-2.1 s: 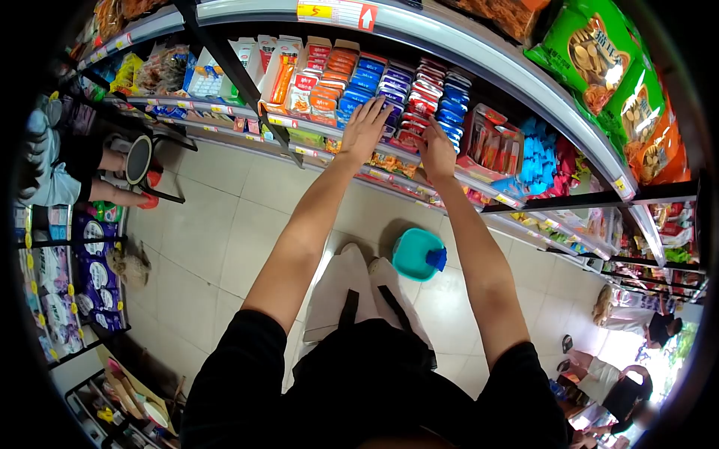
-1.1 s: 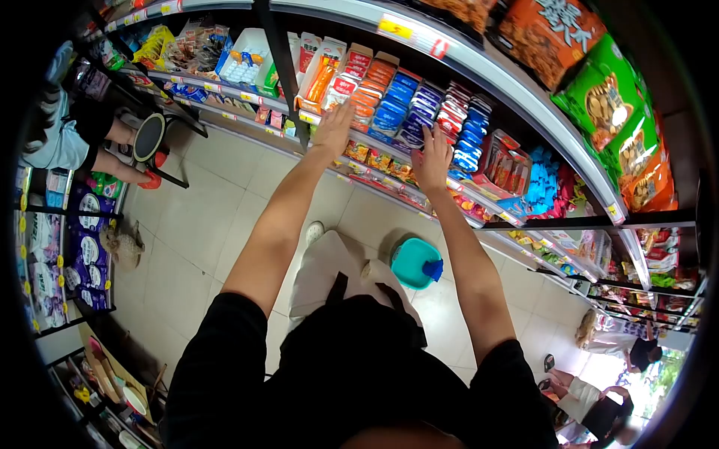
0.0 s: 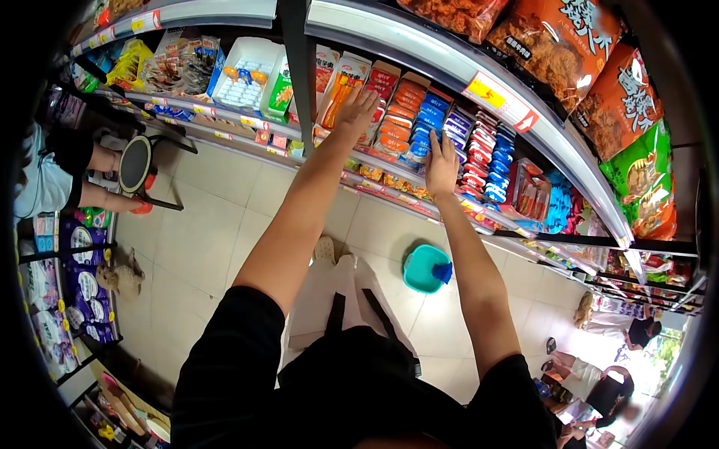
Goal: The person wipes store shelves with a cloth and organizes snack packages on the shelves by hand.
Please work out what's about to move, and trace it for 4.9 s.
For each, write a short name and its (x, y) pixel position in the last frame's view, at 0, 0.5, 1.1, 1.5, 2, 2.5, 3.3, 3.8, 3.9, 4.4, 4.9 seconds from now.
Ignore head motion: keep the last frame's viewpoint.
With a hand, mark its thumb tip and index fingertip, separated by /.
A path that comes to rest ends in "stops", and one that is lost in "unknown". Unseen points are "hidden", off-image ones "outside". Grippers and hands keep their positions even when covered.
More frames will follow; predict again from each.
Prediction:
left hand: (367, 114)/(377, 97) (370, 110)/(375, 103) (365, 125)/(377, 105) (369, 120)/(375, 109) (371, 121)/(373, 114) (370, 124)/(373, 115) (358, 132)/(371, 111) (365, 128)/(368, 122) (365, 128)/(367, 122) (361, 134)/(366, 124) (363, 128)/(367, 119)
right hand: (431, 152)/(434, 132) (432, 150)/(435, 130) (432, 153)/(435, 130) (397, 123)/(399, 100) (387, 102)/(385, 83) (382, 102)/(378, 96) (383, 111)/(375, 102) (380, 103)/(381, 103) (389, 87)/(390, 88) (389, 91)/(385, 83) (384, 134)/(378, 116)

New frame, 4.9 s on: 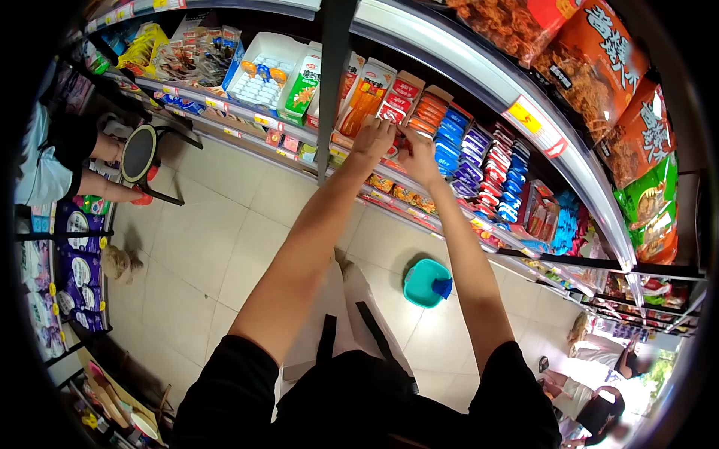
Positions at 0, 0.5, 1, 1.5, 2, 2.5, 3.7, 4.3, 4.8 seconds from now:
left hand: (384, 138)/(388, 129) (376, 127)/(385, 107) (372, 170)/(381, 149) (366, 165)/(373, 147) (377, 145)/(385, 120) (374, 140)/(383, 118) (378, 143)/(383, 126) (378, 144)/(385, 126) (382, 134)/(386, 122)
right hand: (406, 147)/(401, 127) (387, 150)/(399, 119) (375, 149)/(394, 115) (377, 149)/(391, 119) (394, 128)/(390, 128) (396, 127)/(393, 113) (392, 127)/(392, 122) (392, 121)/(395, 105) (399, 114)/(398, 101)

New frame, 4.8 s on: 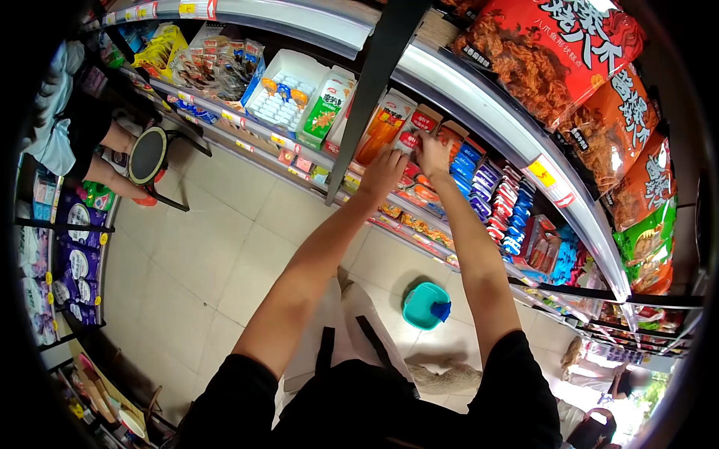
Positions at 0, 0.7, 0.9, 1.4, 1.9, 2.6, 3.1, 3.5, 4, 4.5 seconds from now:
bunch of red-and-white snack packets: (411, 139) (417, 139) (409, 148) (407, 153) stops
red konjac snack packet: (374, 112) (374, 112) (374, 112) (374, 112) (374, 112) (374, 112) (374, 112) (359, 103) (356, 112) (353, 116)
left hand: (399, 167)/(404, 156) (404, 159)/(410, 142) (399, 186)/(402, 176) (394, 197)/(394, 191) (394, 187)/(397, 173) (333, 246)/(336, 251) (300, 167)/(312, 153) (356, 87)/(367, 73) (363, 97)/(371, 91) (358, 98)/(379, 94)
right hand: (416, 147)/(415, 134) (429, 124)/(430, 109) (434, 112)/(438, 98) (435, 123)/(437, 112) (404, 186)/(402, 162) (366, 262)/(371, 234) (326, 201)/(337, 161) (322, 190)/(337, 151) (324, 184)/(342, 147) (329, 185)/(346, 151)

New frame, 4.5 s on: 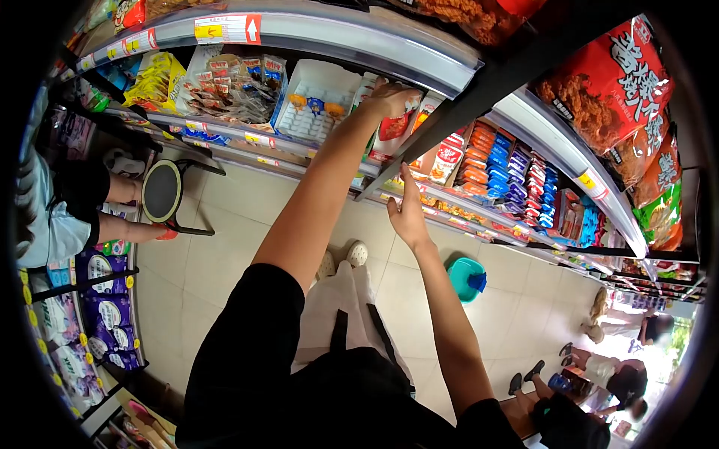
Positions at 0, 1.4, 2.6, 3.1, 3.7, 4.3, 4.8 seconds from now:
red konjac snack packet: (394, 122) (396, 127) (398, 115) (399, 116) (402, 116) (397, 116) (389, 103)
left hand: (398, 105)/(417, 98) (397, 103)/(402, 93) (374, 159)/(376, 155) (376, 159)/(378, 154) (376, 160)/(377, 154) (371, 166)/(378, 154) (359, 168)/(363, 145)
right hand: (394, 199)/(406, 165) (410, 108)/(415, 115) (406, 95)/(412, 88) (400, 107)/(409, 102) (403, 94)/(405, 86) (408, 103)/(405, 84) (351, 143)/(350, 116)

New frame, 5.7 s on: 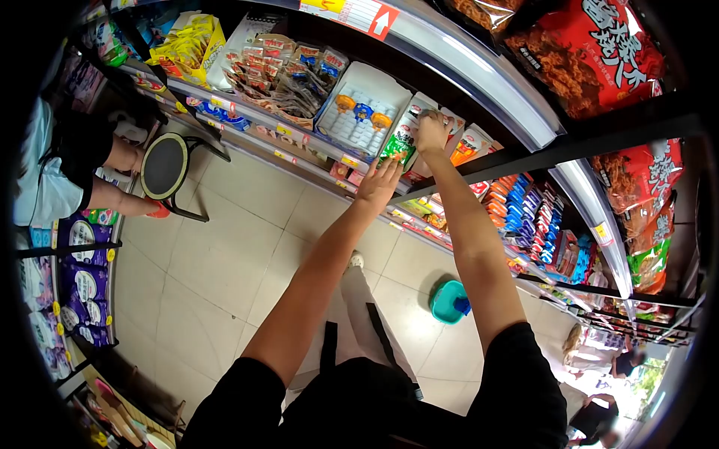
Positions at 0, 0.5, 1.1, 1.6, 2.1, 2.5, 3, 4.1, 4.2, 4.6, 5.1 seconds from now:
green konjac snack packet: (403, 139) (401, 139) (404, 139) (407, 131) (406, 130) (404, 129) (416, 120) stops
left hand: (387, 184)/(400, 163) (387, 183)/(399, 165) (394, 174)/(393, 165) (397, 164)/(397, 151) (399, 167)/(396, 165) (402, 162)/(401, 154) (392, 186)/(398, 175) (271, 227)/(280, 216) (256, 227)/(267, 217) (234, 244)/(247, 236) (261, 211)/(274, 205)
right hand: (418, 127)/(421, 117) (419, 120)/(421, 111) (422, 122)/(421, 112) (427, 117)/(426, 103) (425, 114)/(420, 95) (425, 116)/(421, 97) (409, 150)/(420, 127) (395, 160)/(391, 151) (388, 135)/(390, 117) (380, 120)/(380, 118) (385, 118)/(381, 119)

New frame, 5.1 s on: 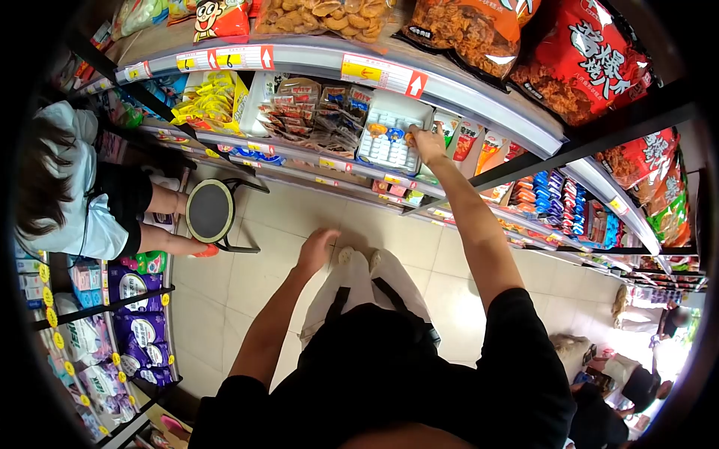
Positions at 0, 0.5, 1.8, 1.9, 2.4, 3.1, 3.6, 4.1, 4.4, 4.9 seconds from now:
small orange wrapped snack: (377, 129) (377, 129) (377, 129) (377, 129) (377, 129) (377, 129) (377, 129) (376, 129) (384, 116) (378, 124)
left hand: (325, 240)/(335, 232) (415, 177)/(401, 156) (409, 179)/(400, 157) (408, 179)/(399, 157) (407, 181)/(399, 157) (406, 182)/(400, 158) (405, 181)/(399, 158) (393, 181)/(385, 155) stops
right hand: (415, 138)/(412, 139) (415, 138)/(413, 134) (424, 129)/(420, 124) (422, 130)/(418, 125) (414, 139)/(414, 133) (405, 122)/(405, 116) (402, 136)/(401, 128) (380, 135)/(379, 126) (390, 118)/(389, 111) (384, 135)/(384, 117)

